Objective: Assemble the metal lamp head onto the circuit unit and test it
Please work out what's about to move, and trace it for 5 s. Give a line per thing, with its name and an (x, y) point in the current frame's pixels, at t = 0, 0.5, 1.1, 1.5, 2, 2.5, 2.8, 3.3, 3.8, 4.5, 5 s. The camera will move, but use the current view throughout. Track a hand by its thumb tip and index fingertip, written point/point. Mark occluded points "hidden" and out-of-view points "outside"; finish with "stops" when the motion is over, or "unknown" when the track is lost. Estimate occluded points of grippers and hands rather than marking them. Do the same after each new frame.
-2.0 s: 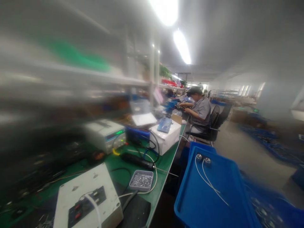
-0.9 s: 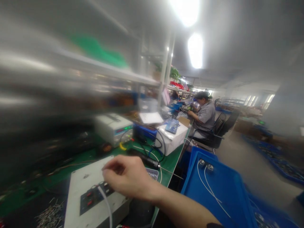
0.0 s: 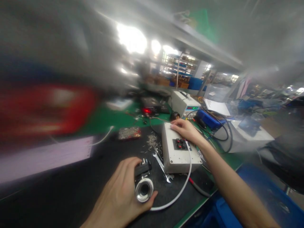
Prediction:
left hand: (149, 186)/(143, 162) (153, 193)/(145, 163) (155, 197)/(144, 163) (156, 199)/(144, 163) (158, 206)/(144, 163) (156, 204)/(142, 162) (156, 205)/(142, 161) (156, 205)/(142, 161) (156, 204)/(143, 161) (155, 204)/(143, 162) (154, 193)/(144, 161)
right hand: (171, 125)/(172, 128) (170, 128)/(173, 127) (171, 128)/(172, 127) (171, 128)/(172, 127) (171, 128)/(172, 127) (171, 128)/(172, 127) (171, 128)/(172, 127) (171, 128)/(172, 127) (171, 128)/(175, 129) (170, 127)/(172, 126) (185, 114)/(182, 121)

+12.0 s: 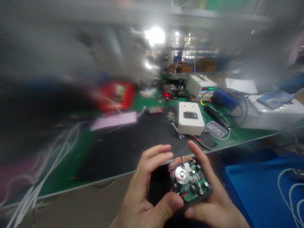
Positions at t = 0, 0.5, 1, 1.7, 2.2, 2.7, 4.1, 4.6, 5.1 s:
black circuit unit with green board and white cable: (189, 181) (130, 144) (158, 137) (178, 133) (179, 133) (180, 127) (195, 126) (195, 128) (194, 128)
left hand: (180, 200)/(172, 162) (168, 159)/(144, 122) unknown
right hand: (184, 216)/(190, 146) (182, 178)/(173, 161) (222, 140)/(219, 137) (211, 135)/(209, 131) (198, 136)/(197, 134) (195, 131)/(195, 131) (195, 109)/(195, 109) (194, 107)/(194, 109) (193, 109)/(194, 109)

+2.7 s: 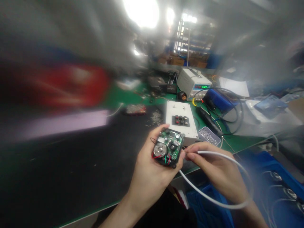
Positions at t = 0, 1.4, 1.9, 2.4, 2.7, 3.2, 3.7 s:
black circuit unit with green board and white cable: (168, 148) (188, 139) (187, 142) (186, 142) (187, 142) (183, 140) (182, 140)
left hand: (185, 154)/(170, 126) (184, 140)/(191, 124) (182, 143)/(188, 127) (181, 143)/(188, 127) (181, 144)/(188, 127) (181, 143)/(184, 125) (180, 143)/(184, 124)
right hand: (190, 153)/(189, 154) (189, 115)/(189, 114) (187, 112)/(187, 114) (186, 114)/(187, 114) (184, 115)/(184, 115) (182, 113)/(182, 113) (180, 115)/(179, 115)

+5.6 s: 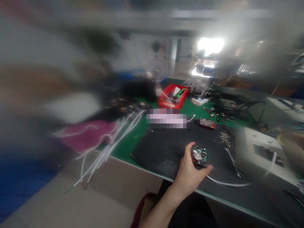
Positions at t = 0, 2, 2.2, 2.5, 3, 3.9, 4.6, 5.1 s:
black circuit unit with green board and white cable: (199, 156) hidden (193, 157) (197, 154) (206, 162) (229, 182) (228, 180) (223, 180)
shiny metal lamp head: hidden hidden outside (248, 194) (239, 186) (249, 203) (247, 199) (241, 196)

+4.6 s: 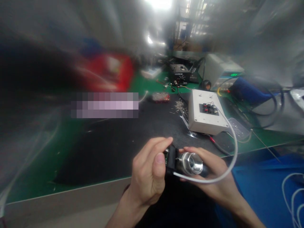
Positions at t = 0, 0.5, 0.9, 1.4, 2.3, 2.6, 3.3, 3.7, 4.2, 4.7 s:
black circuit unit with green board and white cable: (170, 160) (169, 159) (166, 156) (166, 156) (165, 148) (161, 144) (163, 143) (165, 141) (167, 141) (168, 141)
shiny metal lamp head: (191, 163) (187, 162) (186, 162) (186, 162) (183, 152) (177, 148) (179, 150) (180, 147) (182, 147) (182, 148)
left hand: (159, 155)/(172, 141) (158, 151)/(171, 142) (154, 145)/(169, 141) (154, 147)/(168, 141) (156, 141)/(167, 135) (152, 129)/(165, 133) (154, 132)/(169, 134) (156, 129)/(169, 133) (158, 131)/(171, 133) (158, 130)/(171, 133)
right hand: (183, 175)/(184, 150) (179, 179)/(181, 152) (177, 179)/(180, 153) (177, 179)/(179, 153) (176, 165)/(176, 146) (172, 157)/(173, 141) (172, 159)/(171, 146) (172, 157)/(173, 144) (174, 159)/(175, 144) (175, 160)/(175, 145)

